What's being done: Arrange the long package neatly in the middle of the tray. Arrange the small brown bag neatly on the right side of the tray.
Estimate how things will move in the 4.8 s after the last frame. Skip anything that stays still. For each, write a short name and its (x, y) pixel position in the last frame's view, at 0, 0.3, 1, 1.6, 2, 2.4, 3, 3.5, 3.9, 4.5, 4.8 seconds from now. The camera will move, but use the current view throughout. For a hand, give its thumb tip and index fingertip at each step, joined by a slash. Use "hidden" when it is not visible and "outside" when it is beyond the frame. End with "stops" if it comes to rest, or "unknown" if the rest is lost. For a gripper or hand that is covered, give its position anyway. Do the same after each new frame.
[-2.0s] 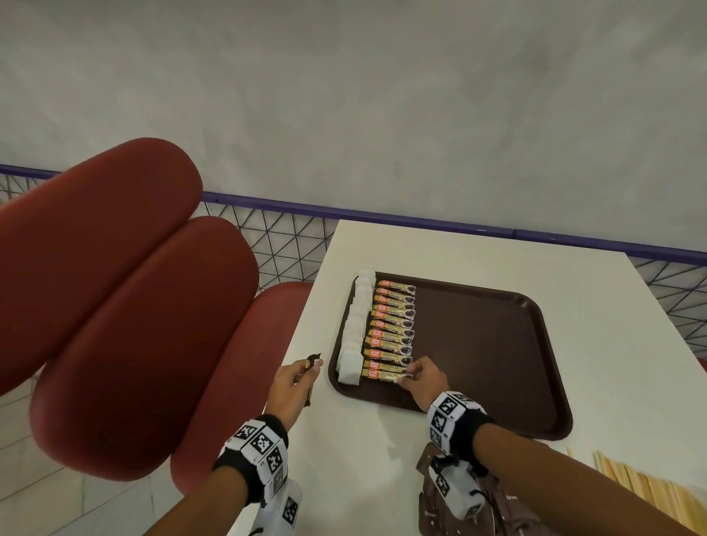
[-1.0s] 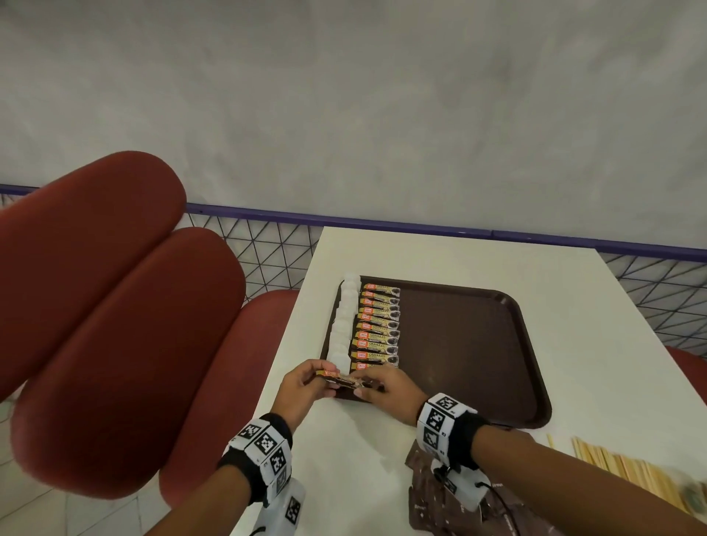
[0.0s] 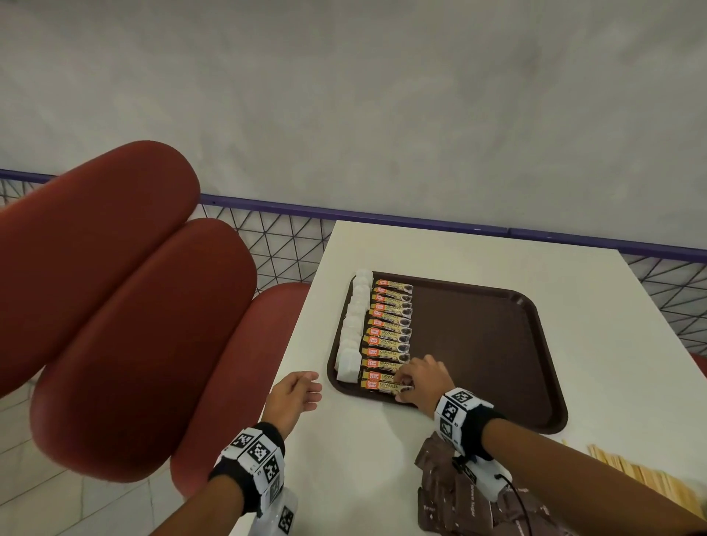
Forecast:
pile of brown sugar packets: (470, 495) (470, 495) (470, 495) (480, 497) (494, 509) (512, 518) (502, 517) outside stops
handful of brown sugar packets: hidden hidden hidden hidden hidden hidden (443, 471) (427, 458) (447, 434) (444, 423) (442, 430)
left hand: (306, 375)/(318, 378) (310, 378)/(320, 380) (349, 432)/(362, 424) (444, 516)/(426, 423) (450, 498)/(438, 434) (460, 535)/(426, 429) (437, 505)/(424, 440) (422, 467)/(414, 414) (399, 449)/(403, 425) (448, 390)/(462, 407) (441, 400)/(452, 399)
right hand: (394, 390)/(394, 375) (394, 387)/(387, 380) (452, 395)/(443, 378) (508, 488)/(524, 439) (508, 472)/(510, 435) (468, 484)/(476, 422) (458, 498)/(445, 438) (440, 499)/(421, 441) (450, 468)/(444, 429) (444, 445)/(435, 386) (429, 434)/(436, 398)

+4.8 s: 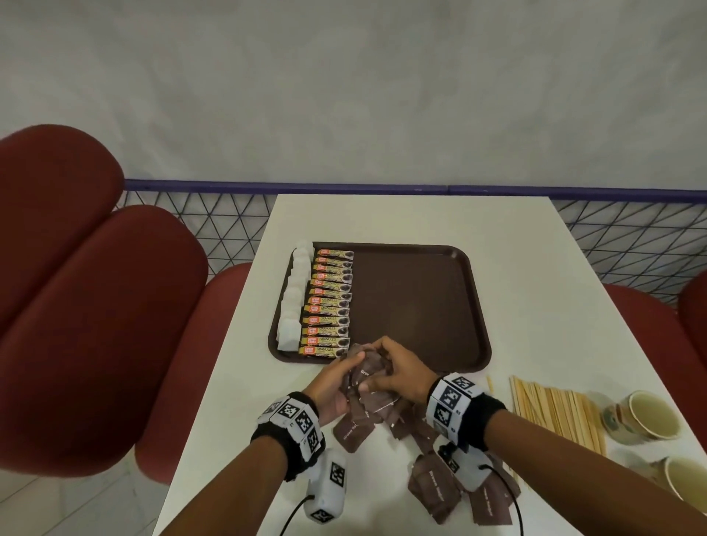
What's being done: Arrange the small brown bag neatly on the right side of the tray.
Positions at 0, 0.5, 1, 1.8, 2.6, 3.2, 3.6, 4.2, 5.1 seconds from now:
handful of brown sugar packets: (370, 381) (363, 383) (352, 377) (302, 321) (274, 299) (282, 295) (291, 296) (302, 306) (287, 300)
brown sugar packet: hidden hidden (363, 351) (392, 260) (364, 247) stops
brown sugar packet: hidden hidden hidden hidden hidden hidden (305, 286) (322, 284) (365, 250)
left hand: (367, 355)/(379, 353) (353, 359)/(362, 350) (363, 368)/(364, 350) (309, 318)/(308, 301) (280, 296)/(281, 283) (286, 293)/(288, 276) (297, 291)/(294, 279) (307, 298)/(303, 284) (293, 295)/(290, 282)
right hand: (357, 387)/(365, 354) (366, 362)/(379, 354) (364, 358)/(381, 346) (393, 265)/(399, 251) (368, 244)/(366, 240) (367, 238)/(368, 222) (317, 276)/(324, 267) (323, 293)/(323, 280) (376, 254)/(376, 246)

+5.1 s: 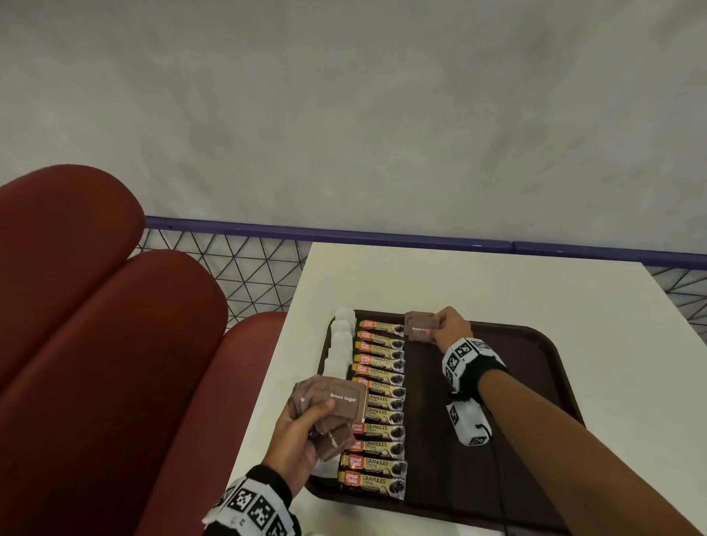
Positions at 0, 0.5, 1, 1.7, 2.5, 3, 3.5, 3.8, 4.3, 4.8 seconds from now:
handful of brown sugar packets: (328, 411) (322, 411) (330, 413) (326, 423) (309, 410) (318, 408) (335, 421) (335, 422) (320, 421) (316, 415)
brown sugar packet: (344, 399) (337, 399) (352, 402) (408, 364) (419, 341) (419, 341) (420, 344) (420, 344) (420, 344) hidden
brown sugar packet: hidden hidden hidden hidden (328, 400) (338, 400) (360, 404) (368, 404) (433, 349) (419, 349)
left hand: (337, 407)/(332, 381) (330, 410)/(327, 383) (341, 413)/(329, 382) (336, 416)/(331, 391) (319, 408)/(314, 383) (328, 409)/(321, 380) (349, 414)/(338, 389) (344, 414)/(338, 392) (331, 414)/(329, 394) (321, 411)/(328, 389)
right hand: (434, 333)/(435, 323) (429, 332)/(440, 320) (385, 363)/(391, 363) (406, 372)/(413, 368) (426, 344)/(434, 333) (422, 341)/(436, 326) (370, 403)/(368, 382) (378, 412)/(375, 398) (436, 357)/(444, 351) (429, 348)/(437, 350)

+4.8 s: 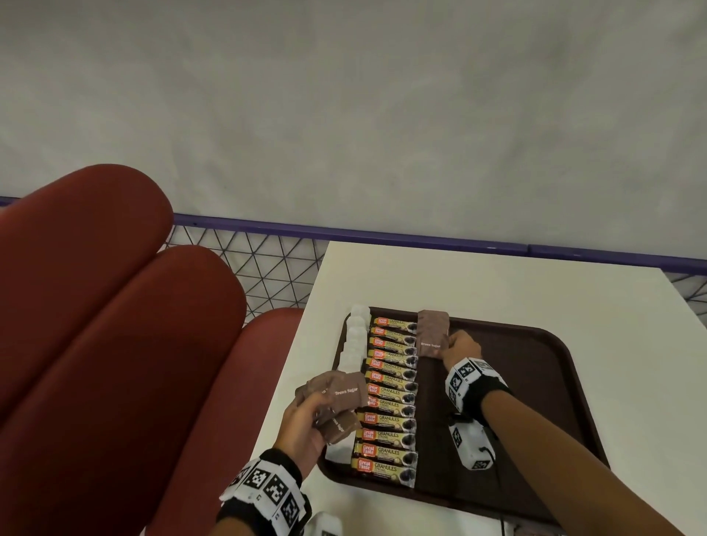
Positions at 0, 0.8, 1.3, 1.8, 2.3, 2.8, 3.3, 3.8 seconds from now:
handful of brown sugar packets: (333, 403) (319, 410) (306, 418) (313, 413) (322, 407) (327, 406) (340, 413) (346, 418)
brown sugar packet: (348, 391) (371, 416) (369, 415) (422, 354) (433, 353) (433, 353) (442, 362) (442, 362)
brown sugar packet: hidden hidden hidden hidden hidden (334, 392) (358, 397) (369, 400)
left hand: (337, 399)/(344, 379) (328, 403)/(327, 384) (315, 414)/(314, 392) (321, 408)/(319, 385) (332, 408)/(329, 385) (335, 409)/(336, 391) (354, 412)/(347, 389) (366, 415)/(357, 395)
right hand: (442, 346)/(449, 348) (379, 398)/(381, 377) (369, 413)/(372, 386) (433, 356)/(429, 346) (442, 361)/(445, 356) (442, 353)/(456, 341) (385, 374)/(389, 372) (374, 398)/(381, 397)

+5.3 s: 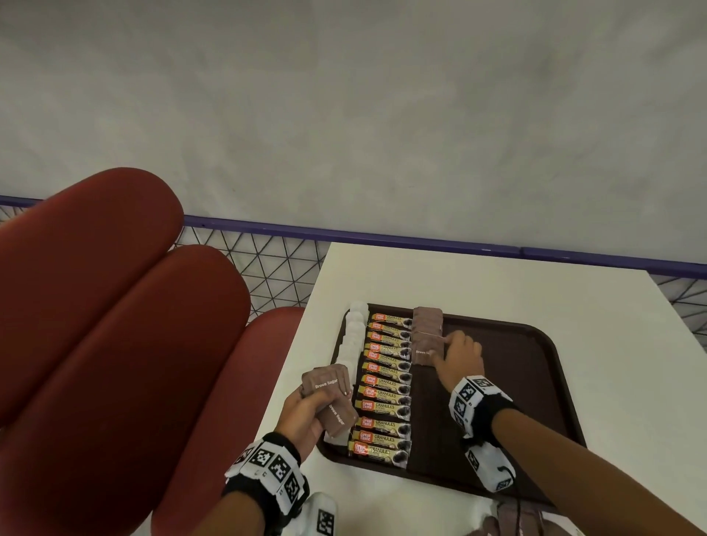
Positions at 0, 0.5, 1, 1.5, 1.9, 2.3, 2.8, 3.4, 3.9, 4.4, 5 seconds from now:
handful of brown sugar packets: (329, 397) (343, 384) (338, 392) (331, 391) (326, 391) (329, 388) (338, 387) (334, 390) (336, 388) (334, 388) (343, 390)
brown sugar packet: (338, 416) (357, 409) (403, 364) (430, 360) (426, 359) (424, 360) (431, 363) hidden hidden hidden hidden
brown sugar packet: hidden hidden hidden (336, 391) (334, 388) (344, 389) (361, 392) (408, 356) (429, 368) (427, 365) (432, 371)
left hand: (335, 396)/(338, 380) (350, 384)/(352, 370) (336, 383)/(340, 372) (332, 384)/(336, 375) (326, 391)/(333, 377) (333, 389)/(333, 375) (346, 388)/(346, 370) (338, 385)/(343, 375) (339, 383)/(344, 375) (337, 383)/(344, 372) (349, 386)/(347, 377)
right hand: (433, 350)/(446, 341) (359, 391)/(371, 395) (410, 368)/(414, 361) (438, 361)/(442, 359) (431, 355)/(443, 341) (418, 353)/(436, 332) (386, 376)/(379, 373) (413, 364)/(417, 361) (441, 375)/(442, 370) (441, 366)/(441, 361) (418, 370)/(424, 372)

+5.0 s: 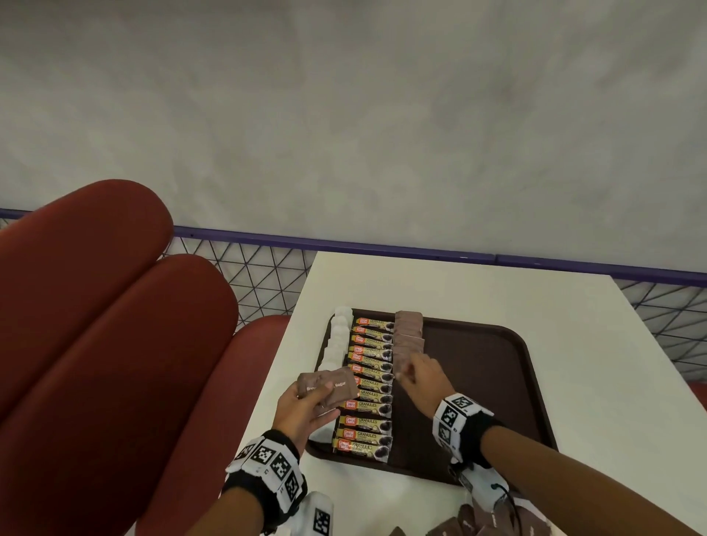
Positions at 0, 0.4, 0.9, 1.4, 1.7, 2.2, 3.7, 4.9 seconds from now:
pile of brown sugar packets: (492, 521) (492, 521) (492, 521) (492, 521) (492, 521) (492, 521) (492, 521) outside
brown sugar packet: (340, 385) (345, 386) (350, 389) (415, 372) (408, 372) (406, 374) hidden hidden
brown sugar packet: hidden (315, 386) (319, 388) (322, 387) (321, 387) (331, 386) (408, 382) (413, 388)
brown sugar packet: (397, 532) (397, 532) (397, 532) (397, 532) (397, 532) (397, 532) (397, 532) outside
left hand: (332, 384)/(330, 375) (336, 385)/(332, 375) (341, 387)/(336, 377) (322, 389)/(326, 380) (318, 388)/(315, 381) (323, 390)/(321, 387) (347, 442)/(349, 431) outside/(403, 512)
right hand: (398, 369)/(403, 371) (355, 371)/(359, 350) (350, 393)/(357, 390) (422, 374)/(425, 372) (413, 376)/(420, 377) (418, 369)/(432, 355) (407, 385)/(422, 376) outside/(504, 513)

